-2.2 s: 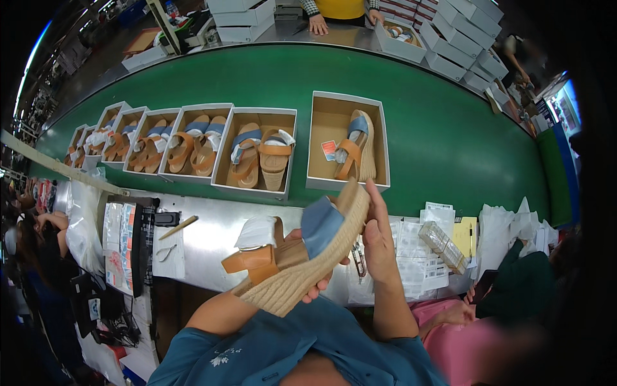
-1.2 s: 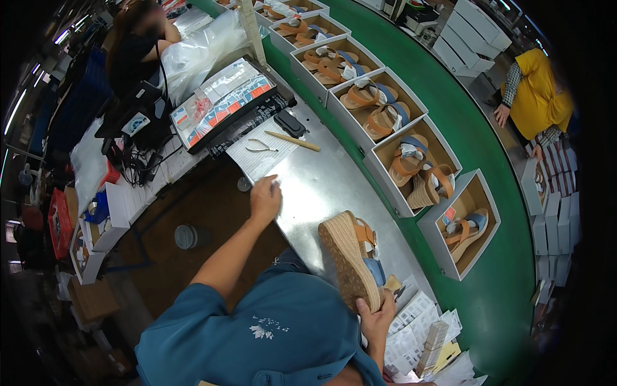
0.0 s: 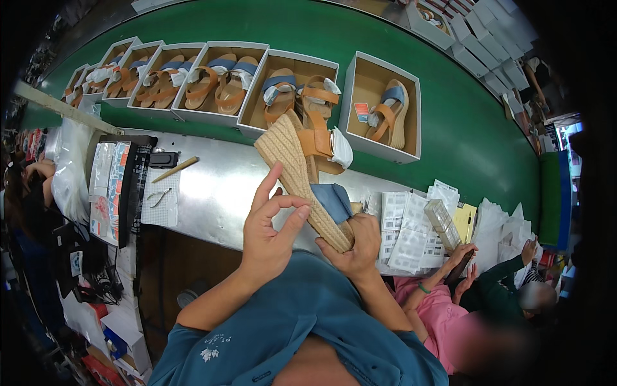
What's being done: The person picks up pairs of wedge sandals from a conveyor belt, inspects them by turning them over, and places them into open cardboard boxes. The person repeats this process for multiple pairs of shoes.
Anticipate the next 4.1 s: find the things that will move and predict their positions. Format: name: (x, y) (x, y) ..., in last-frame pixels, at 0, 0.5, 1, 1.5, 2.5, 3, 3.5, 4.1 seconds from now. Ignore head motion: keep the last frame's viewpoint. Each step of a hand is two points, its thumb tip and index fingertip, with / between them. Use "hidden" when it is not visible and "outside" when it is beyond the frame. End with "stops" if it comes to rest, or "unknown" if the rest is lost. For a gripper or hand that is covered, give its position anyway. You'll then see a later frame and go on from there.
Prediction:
blue and tan wedge sandal: (308, 183) (354, 174) (402, 89) (385, 97) (391, 10) (391, 10) (391, 10) hidden
blue and tan wedge sandal: (280, 96) (280, 96) (280, 96) (280, 96) (290, 99) (286, 89) (258, 158) (267, 200)
blue and tan wedge sandal: (319, 98) (319, 98) (319, 98) (319, 98) (327, 107) (337, 99) (351, 190) (316, 210)
left hand: (300, 211)/(304, 203) (305, 198)/(293, 170) (281, 218)/(281, 215) (280, 218)/(280, 214) (293, 136)/(289, 121) (288, 89)/(280, 80) (236, 185)/(233, 172) (266, 237)/(250, 217)
right hand: (317, 238)/(342, 223) (325, 238)/(351, 225) (389, 114)/(394, 119) (377, 125)/(390, 126) (323, 133)/(332, 113) (324, 121)/(339, 106) (340, 234)/(359, 218) (316, 256)/(327, 248)

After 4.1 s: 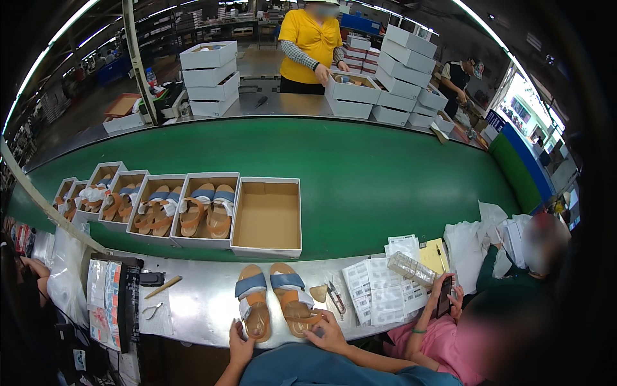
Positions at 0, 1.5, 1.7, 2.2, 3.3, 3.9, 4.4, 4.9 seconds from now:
blue and tan wedge sandal: (253, 302) (247, 294) (249, 298) (238, 300) (215, 291) (222, 289) (216, 290) (201, 306)
blue and tan wedge sandal: (293, 299) (317, 285) (318, 287) (318, 292) (308, 268) (303, 275) (306, 262) (320, 201)
left hand: (258, 330)/(242, 318) (244, 333)/(249, 312) (229, 316)/(249, 303) (221, 307)/(253, 303) (201, 302)/(194, 274) (197, 291)/(195, 267) (191, 286)/(188, 263) (172, 304)/(176, 290)
right hand: (305, 335)/(312, 326) (317, 317)/(318, 298) (317, 305)/(319, 286) (320, 313)/(319, 290) (319, 288)/(326, 245) (327, 276)/(327, 248) (333, 258)/(327, 240) (326, 213)/(307, 205)

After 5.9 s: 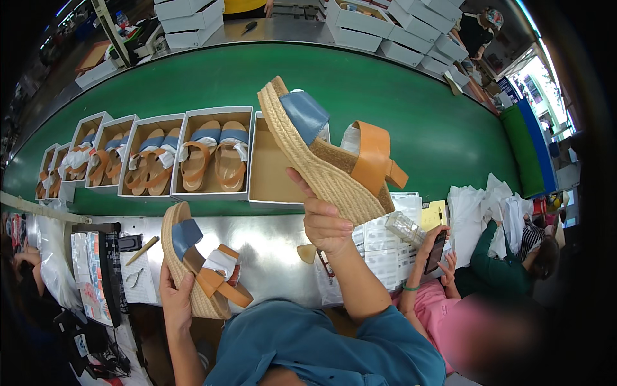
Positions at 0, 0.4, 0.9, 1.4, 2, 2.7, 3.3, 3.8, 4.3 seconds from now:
blue and tan wedge sandal: (200, 265) (199, 256) (155, 253) (210, 256) (268, 289) (303, 147) (285, 91) (183, 62) (183, 62)
blue and tan wedge sandal: (328, 156) (336, 150) (314, 152) (331, 154) (331, 154) (331, 154) (312, 82) (204, 52) (204, 52)
open white shoe box: (282, 161) (282, 161) (282, 161) (282, 161) (282, 161) (282, 161) (296, 85) (199, 64) (199, 64)
blue and tan wedge sandal: (199, 154) (199, 154) (199, 154) (199, 154) (199, 154) (199, 154) (199, 154) (199, 154) (210, 142)
blue and tan wedge sandal: (231, 155) (231, 155) (231, 155) (231, 155) (231, 155) (231, 155) (231, 155) (231, 155) (246, 142)
left hand: (186, 271)/(176, 251) (173, 266)/(181, 249) (160, 267)/(179, 235) (168, 272)/(184, 242) (242, 316)/(241, 279) (251, 282)/(249, 272) (247, 274)/(246, 265) (234, 229)/(231, 221) (212, 174)/(209, 167)
right hand: (328, 180)/(287, 169) (346, 171)/(320, 168) (331, 154)/(337, 143) (280, 180)/(270, 152) (300, 268)/(283, 249) (295, 175)/(311, 157) (309, 112)/(326, 105) (268, 97)/(266, 100) (244, 182)/(249, 176)

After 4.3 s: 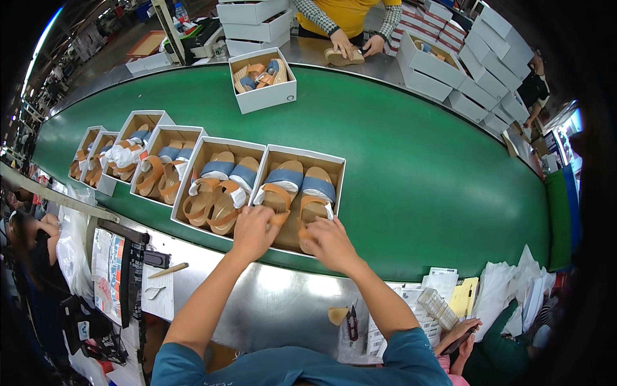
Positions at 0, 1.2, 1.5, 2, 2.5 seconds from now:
blue and tan wedge sandal: (278, 193) (262, 327) (268, 318) (262, 330) (246, 349)
blue and tan wedge sandal: (316, 201) (304, 323) (301, 317) (323, 344) (324, 360)
left hand: (272, 224)/(270, 215) (263, 354)/(245, 343) (258, 330)/(262, 324) (255, 363)/(254, 350) (218, 358)/(264, 353)
right hand: (305, 242)/(310, 235) (301, 365)/(316, 350) (305, 328)/(312, 319) (309, 364)/(319, 344) (334, 361)/(293, 353)

